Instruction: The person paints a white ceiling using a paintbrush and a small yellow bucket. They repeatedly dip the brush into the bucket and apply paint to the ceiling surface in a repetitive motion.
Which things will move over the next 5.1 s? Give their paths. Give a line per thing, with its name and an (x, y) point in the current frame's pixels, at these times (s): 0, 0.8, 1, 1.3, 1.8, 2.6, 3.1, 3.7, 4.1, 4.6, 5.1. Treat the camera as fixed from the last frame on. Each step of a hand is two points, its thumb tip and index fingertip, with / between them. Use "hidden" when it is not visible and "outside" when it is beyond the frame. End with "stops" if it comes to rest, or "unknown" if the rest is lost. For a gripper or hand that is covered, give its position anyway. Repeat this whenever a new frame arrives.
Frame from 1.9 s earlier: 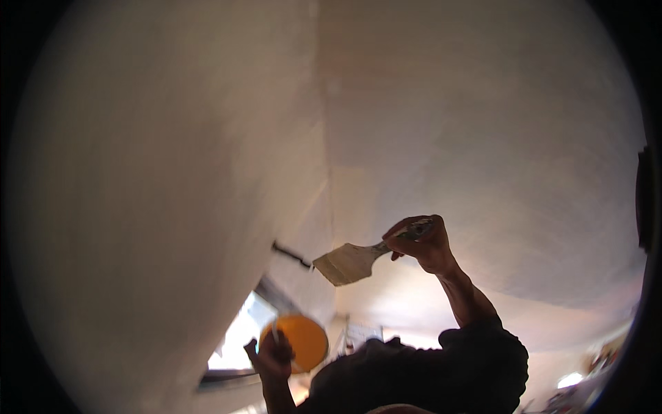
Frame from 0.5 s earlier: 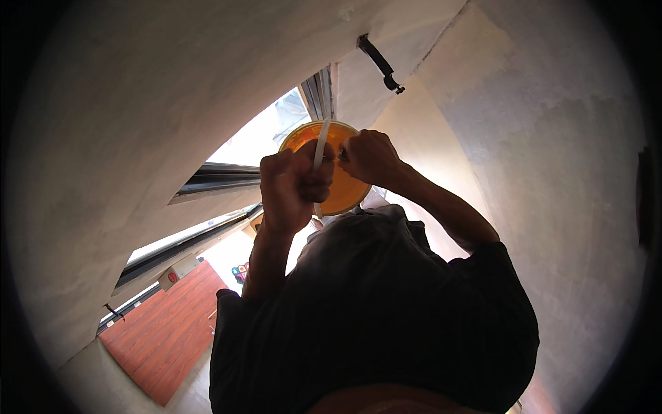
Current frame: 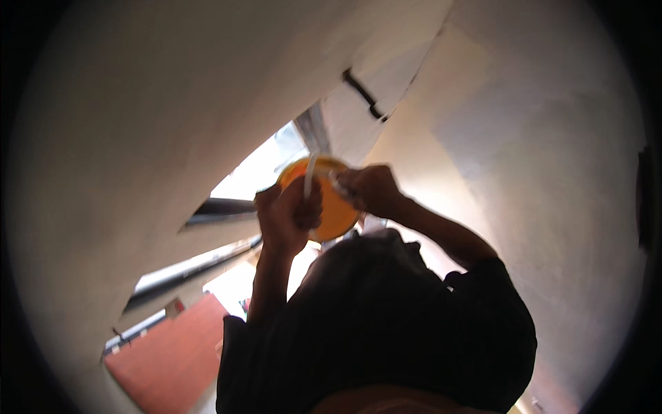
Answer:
wide paintbrush: (337, 184) (330, 182) (332, 180) (334, 183) (326, 194) (328, 191) (327, 187) (322, 190) (322, 197) (318, 191) (323, 178)
small yellow paint bucket: (320, 199) (331, 195) (333, 199) (329, 198) (320, 197) (323, 198) (315, 198) stops
left hand: (268, 179)/(313, 183) (270, 169)/(315, 171) (272, 176)/(318, 176) (274, 184)/(314, 187) (266, 175)/(310, 168) (272, 174)/(313, 176) (260, 181)/(306, 173) (262, 176)/(306, 170) (269, 173)/(307, 175) (263, 175)/(304, 176) (257, 180)/(301, 174)
right hand: (341, 194)/(336, 178) (337, 195)/(332, 181) (341, 197)/(332, 180) (341, 198)/(334, 177) (325, 201)/(324, 195) (331, 195)/(330, 191) (332, 194)/(333, 184) (331, 196)/(329, 187) (321, 201)/(322, 196) (324, 200)/(322, 188) (327, 193)/(330, 178)

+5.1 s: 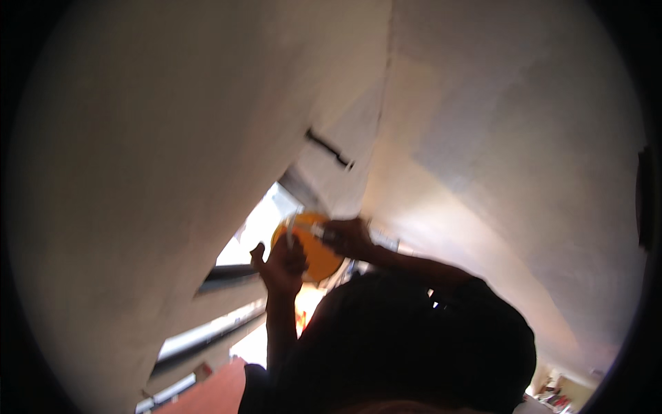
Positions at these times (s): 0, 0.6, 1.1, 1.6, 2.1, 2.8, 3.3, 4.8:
wide paintbrush: (314, 229) (463, 28) outside outside (620, 148) outside (621, 161) (608, 118)
left hand: (254, 239)/(293, 229) (258, 235)/(292, 232) (258, 242)/(292, 241) (262, 231)/(297, 231) (271, 232)/(305, 236) (264, 246)/(296, 245) (267, 234)/(303, 236) (269, 237)/(302, 239)
right hand: (320, 241)/(321, 227) (485, 54)/(484, 49) outside outside (623, 173)/(623, 168) outside (624, 179)/(623, 174) (617, 147)/(615, 141)

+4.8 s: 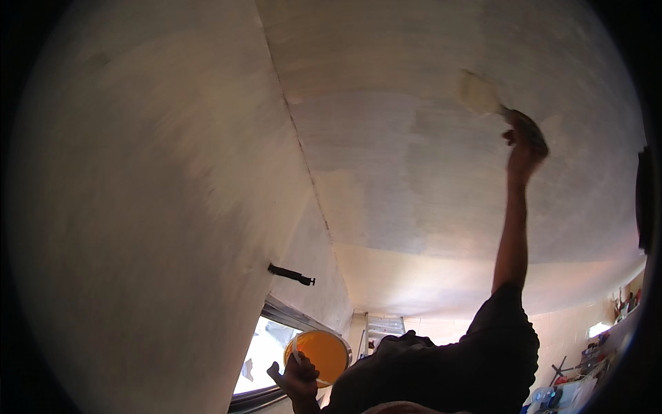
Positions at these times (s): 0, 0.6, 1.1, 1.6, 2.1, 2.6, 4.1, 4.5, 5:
wide paintbrush: (493, 105) (307, 96) (483, 109) (442, 142) (321, 314) (306, 336) (306, 338) (309, 349) (310, 344)
small yellow paint bucket: (317, 358) (314, 368) (317, 361) (315, 361) (302, 356) (293, 357) (298, 361) stops
left hand: (270, 362)/(299, 354) (267, 374)/(293, 362) (269, 364)/(298, 355) (268, 358)/(295, 351) (267, 356)/(291, 349) (254, 357)/(285, 348) (256, 360)/(288, 345) (257, 361)/(286, 343) (263, 367)/(289, 355)
right hand: (514, 119)/(510, 115) (312, 93)/(316, 91) (502, 118)/(500, 115) (473, 150)/(467, 146) (328, 303)/(326, 300) (307, 342)/(307, 335) (312, 344)/(307, 335) (312, 355)/(314, 352) (322, 348)/(309, 342)

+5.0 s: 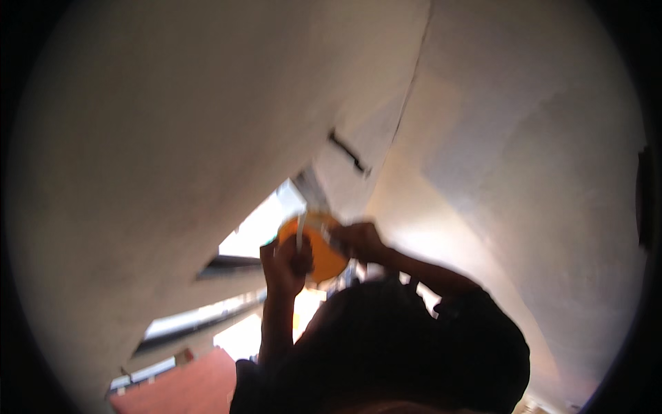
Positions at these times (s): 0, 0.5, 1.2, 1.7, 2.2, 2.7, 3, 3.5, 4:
left hand: (271, 235)/(303, 235) (279, 215)/(308, 218) (269, 214)/(306, 217) (272, 224)/(309, 220) (279, 223)/(314, 223) (276, 229)/(311, 226) (276, 225)/(312, 221) (274, 227)/(310, 223) (278, 222)/(309, 223)
right hand: (335, 245)/(327, 231) (320, 240)/(320, 232) (324, 240)/(323, 233) (332, 241)/(331, 232) (326, 249)/(327, 242) (338, 244)/(336, 233) (332, 249)/(332, 237) (332, 237)/(332, 226) (323, 252)/(323, 245)

